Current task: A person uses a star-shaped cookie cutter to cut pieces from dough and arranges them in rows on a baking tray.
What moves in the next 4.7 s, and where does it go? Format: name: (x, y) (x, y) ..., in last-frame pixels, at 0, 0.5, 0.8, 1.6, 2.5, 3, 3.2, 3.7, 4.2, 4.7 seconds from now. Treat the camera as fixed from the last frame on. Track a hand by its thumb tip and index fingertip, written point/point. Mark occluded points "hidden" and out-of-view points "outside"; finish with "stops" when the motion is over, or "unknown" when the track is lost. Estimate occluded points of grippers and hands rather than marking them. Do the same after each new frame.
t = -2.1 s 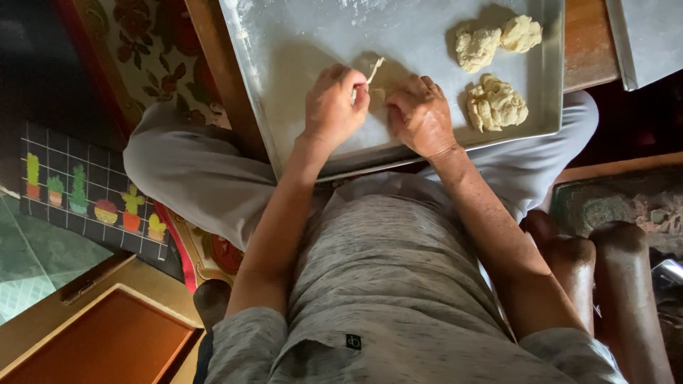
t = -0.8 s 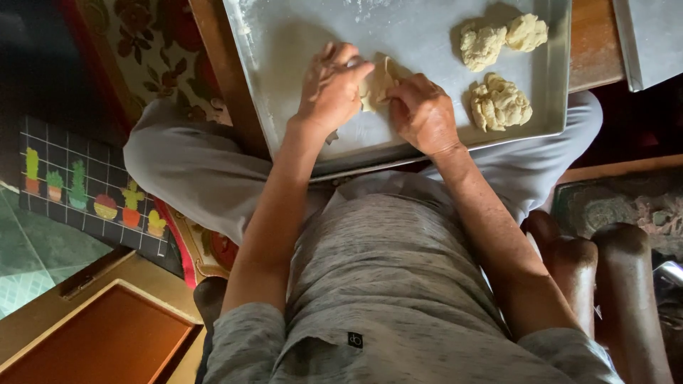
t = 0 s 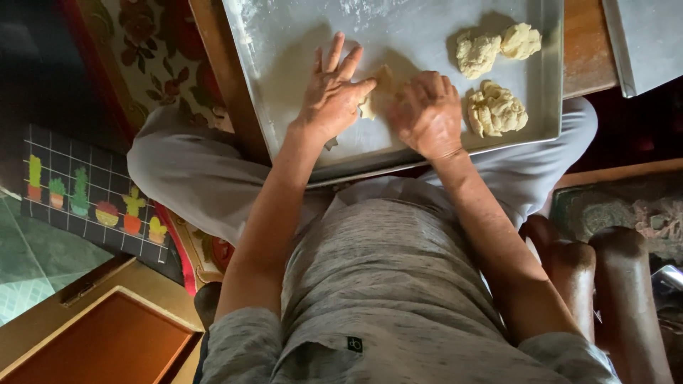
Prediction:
ragged dough trimming: (383, 83) (381, 78) (381, 78) (381, 80) (388, 89) (389, 87) (390, 87) (391, 85) (405, 80) (406, 87)
left hand: (349, 97)/(373, 89) (352, 96)/(358, 100) (353, 97)/(359, 100) (345, 96)/(367, 83) (356, 93)/(376, 82) (363, 96)/(374, 93) (360, 96)/(376, 91) (357, 99)/(382, 85) (357, 101)/(380, 88) (376, 94)/(382, 67)
right hand: (397, 114)/(401, 92) (379, 94)/(376, 76) (379, 98)/(380, 79) (377, 93)/(380, 74) (399, 96)/(402, 102) (402, 97)/(390, 91) (398, 102)/(386, 95) (399, 102)/(394, 95) (411, 92)/(405, 88) (405, 89)/(414, 67)

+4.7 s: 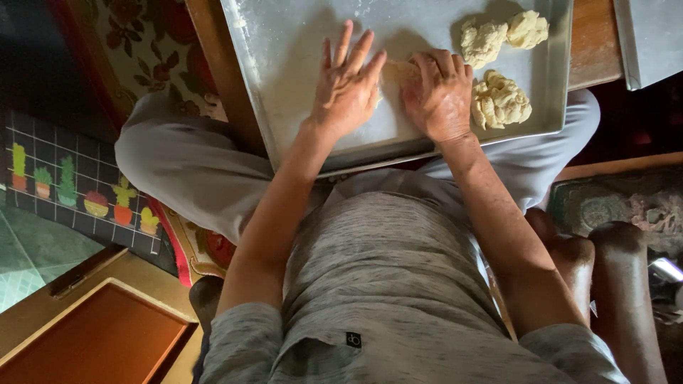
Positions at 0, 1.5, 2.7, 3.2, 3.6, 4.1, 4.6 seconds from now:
star-shaped dough piece: (396, 73) (393, 111) (386, 112) (380, 99) (369, 77) (338, 69) (366, 13)
ragged dough trimming: (407, 77) (400, 107) (387, 121) (379, 113) (393, 127) (419, 118) (412, 122)
left hand: (376, 84)/(383, 55) (390, 114)/(393, 113) (385, 108)/(389, 98) (382, 101)/(383, 89) (367, 83)/(361, 69) (335, 71)/(339, 59) (342, 35)/(344, 11)
right hand: (406, 78)/(416, 56) (397, 100)/(397, 94) (391, 111)/(402, 92) (382, 123)/(391, 82) (393, 117)/(397, 89) (429, 89)/(434, 80) (425, 100)/(415, 96)

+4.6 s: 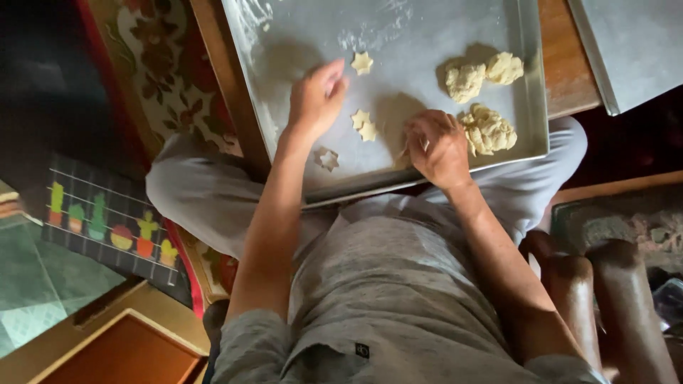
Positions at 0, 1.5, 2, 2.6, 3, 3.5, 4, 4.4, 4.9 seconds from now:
star-shaped dough piece: (362, 63) outside outside outside outside outside outside stops
left hand: (342, 81)/(344, 62) (239, 37)/(237, 24) (252, 43)/(251, 30) (252, 44)/(250, 28) (251, 44)/(251, 29) (254, 46)/(253, 31) (254, 48)/(253, 33) (261, 54)/(252, 30) (251, 45)/(248, 25)
right hand: (417, 133)/(408, 129) outside outside outside outside outside outside (410, 63)/(411, 50) (367, 125)/(370, 113)

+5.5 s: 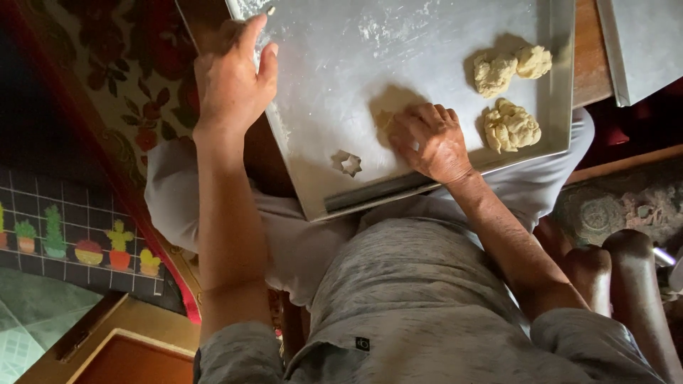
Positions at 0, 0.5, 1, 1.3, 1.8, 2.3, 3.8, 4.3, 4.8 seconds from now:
star-shaped dough piece: (385, 119) (421, 80) (419, 63) outside outside outside stops
left hand: (268, 45)/(262, 20) (268, 49)/(263, 24) (277, 55)/(270, 26) (278, 67)/(272, 40) (288, 73)/(281, 50) (292, 68)/(286, 48) stops
right hand: (393, 137)/(397, 116) (433, 85)/(435, 75) (419, 72)/(431, 59) outside outside outside outside stops

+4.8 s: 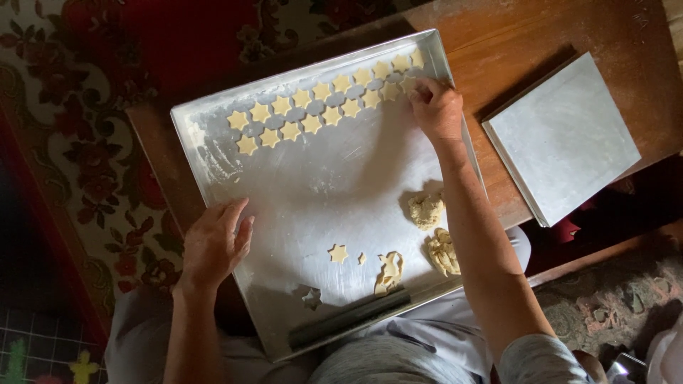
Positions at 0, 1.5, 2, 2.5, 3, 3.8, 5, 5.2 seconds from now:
right hand: (415, 94)/(416, 82) (370, 114)/(368, 85) (375, 107)/(371, 87) (378, 109)/(372, 91) (357, 122)/(353, 96) (358, 120)/(356, 100) (420, 116)/(421, 106) (416, 107)/(417, 85)

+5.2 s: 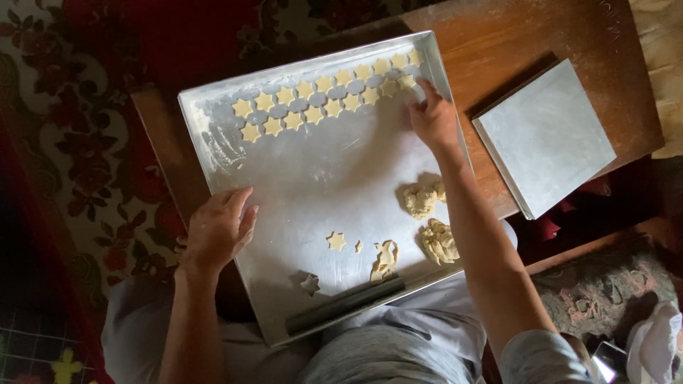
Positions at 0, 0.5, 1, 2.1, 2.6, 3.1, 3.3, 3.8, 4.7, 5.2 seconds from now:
left hand: (255, 209)/(250, 193) (256, 211)/(251, 194) (255, 207)/(249, 189) (254, 210)/(250, 191) (256, 211)/(252, 191) (256, 190)/(253, 170) (251, 196)/(247, 180) (248, 201)/(246, 185) stops
right hand: (412, 105)/(414, 84) (408, 96)/(405, 77) (416, 90)/(408, 72) (417, 86)/(412, 69) (418, 84)/(413, 68) (417, 115)/(419, 114) (371, 200)/(370, 204) (331, 241)/(343, 225) (333, 250)/(333, 242) (373, 193)/(367, 189)

